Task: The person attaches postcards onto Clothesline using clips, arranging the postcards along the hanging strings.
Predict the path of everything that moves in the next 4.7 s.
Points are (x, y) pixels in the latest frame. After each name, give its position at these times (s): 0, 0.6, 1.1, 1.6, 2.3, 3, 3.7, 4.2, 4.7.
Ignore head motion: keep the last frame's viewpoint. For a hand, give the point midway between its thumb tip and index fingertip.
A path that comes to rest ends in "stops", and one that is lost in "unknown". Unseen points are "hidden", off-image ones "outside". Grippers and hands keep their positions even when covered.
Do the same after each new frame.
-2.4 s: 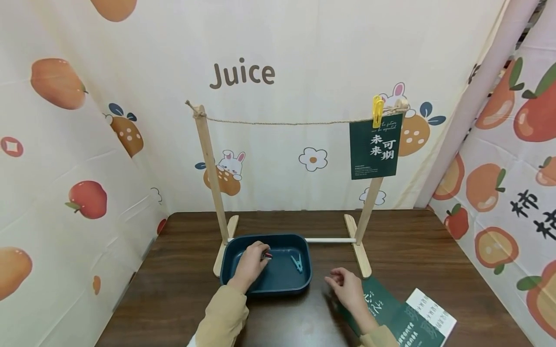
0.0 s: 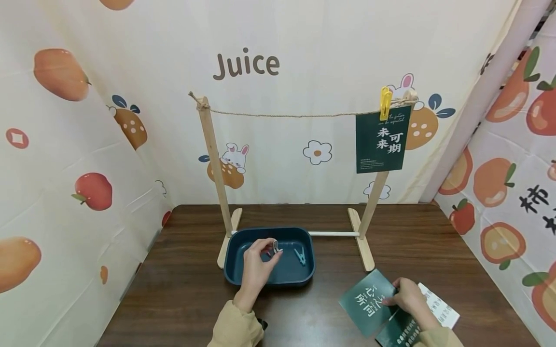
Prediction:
gray clothespin: (276, 247) (277, 245) (278, 243) (282, 238) (298, 222) (309, 196) (319, 161) (327, 140) (327, 124)
green postcard reading 心之所向: (370, 302) (368, 299) (365, 295) (361, 288) (352, 266) (345, 230) (340, 200) (336, 176) (336, 161)
left hand: (280, 248) (281, 247) (282, 245) (287, 240) (303, 224) (313, 198) (325, 162) (333, 141) (336, 122)
right hand: (390, 299) (389, 290) (381, 283) (377, 273) (366, 251) (358, 214) (353, 180) (349, 156) (348, 138)

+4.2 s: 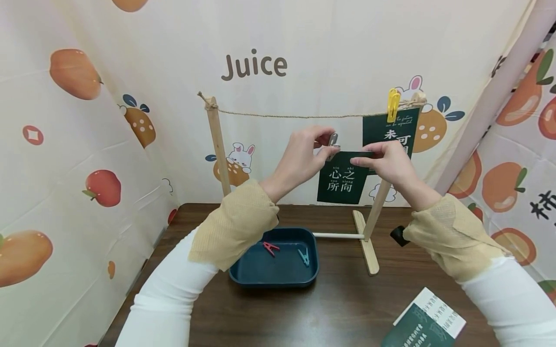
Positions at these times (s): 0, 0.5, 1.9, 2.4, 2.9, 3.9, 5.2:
gray clothespin: (334, 141) (334, 125) (338, 97) (339, 100) (339, 105) (337, 113) (335, 114)
green postcard reading 心之所向: (342, 177) (342, 163) (335, 148) stops
left hand: (339, 142) (343, 123) (343, 89) (343, 87) (343, 93) (343, 103) (339, 100)
right hand: (356, 157) (355, 140) (345, 124) (345, 123) (344, 123) (344, 124) (357, 149)

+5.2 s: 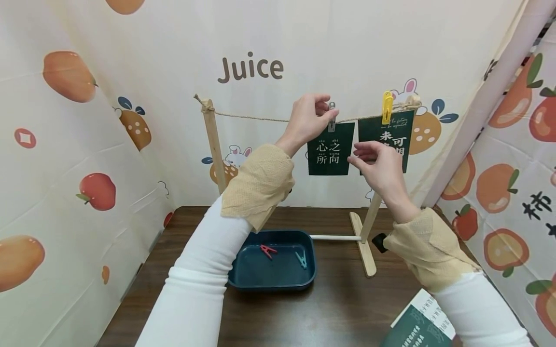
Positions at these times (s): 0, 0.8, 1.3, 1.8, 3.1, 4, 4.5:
left hand: (335, 102) (326, 105) (311, 127) (294, 164) (275, 242) (273, 253) (274, 252)
right hand: (353, 151) (344, 187) (338, 204) (333, 222) (319, 260) (314, 268) (314, 268)

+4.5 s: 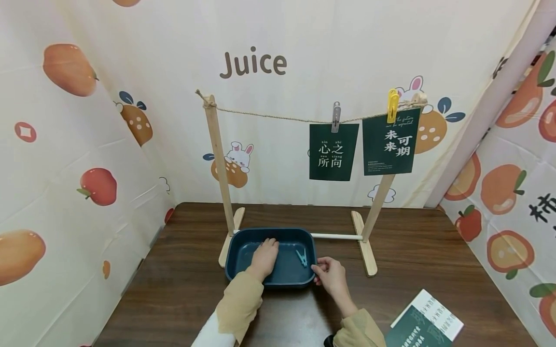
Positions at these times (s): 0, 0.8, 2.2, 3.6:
left hand: (274, 250) (274, 257) (268, 261) (273, 246)
right hand: (314, 267) (315, 267) (315, 267) (368, 291)

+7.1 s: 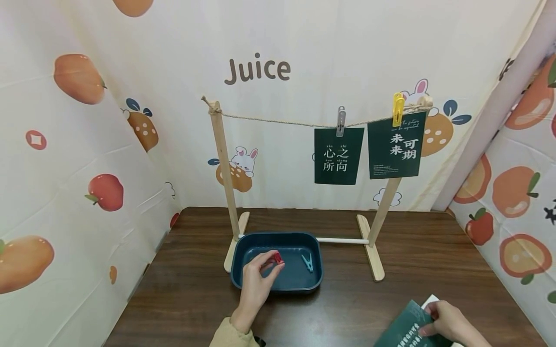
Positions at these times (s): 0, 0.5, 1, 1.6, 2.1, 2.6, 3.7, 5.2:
red clothespin: (277, 257) (277, 257) (278, 257) (279, 256) (279, 255) (282, 254) (284, 250) (280, 225)
green postcard with columns of small text: (410, 331) (406, 326) (397, 317) (377, 300) (373, 299) (374, 298) (375, 299) (345, 261)
left hand: (282, 261) (282, 260) (282, 260) (284, 259) (285, 259) (287, 257) (288, 254) (283, 226)
right hand: (424, 330) (415, 316) (401, 305) (381, 292) (376, 290) (381, 291) (391, 306) (364, 263)

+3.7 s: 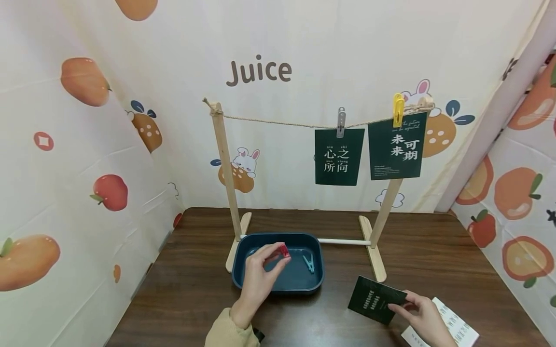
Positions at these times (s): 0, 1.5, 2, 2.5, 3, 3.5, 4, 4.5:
red clothespin: (284, 251) (280, 225) (280, 205) (280, 185) (283, 165) (284, 148) (286, 132) (284, 119)
green postcard with columns of small text: (376, 301) (345, 261) (332, 246) (318, 227) (308, 206) (298, 187) (294, 170) (291, 161)
left hand: (288, 254) (283, 226) (281, 205) (281, 181) (284, 161) (286, 140) (288, 122) (285, 108)
right hand: (393, 308) (365, 264) (351, 249) (332, 225) (321, 203) (317, 185) (307, 168) (304, 157)

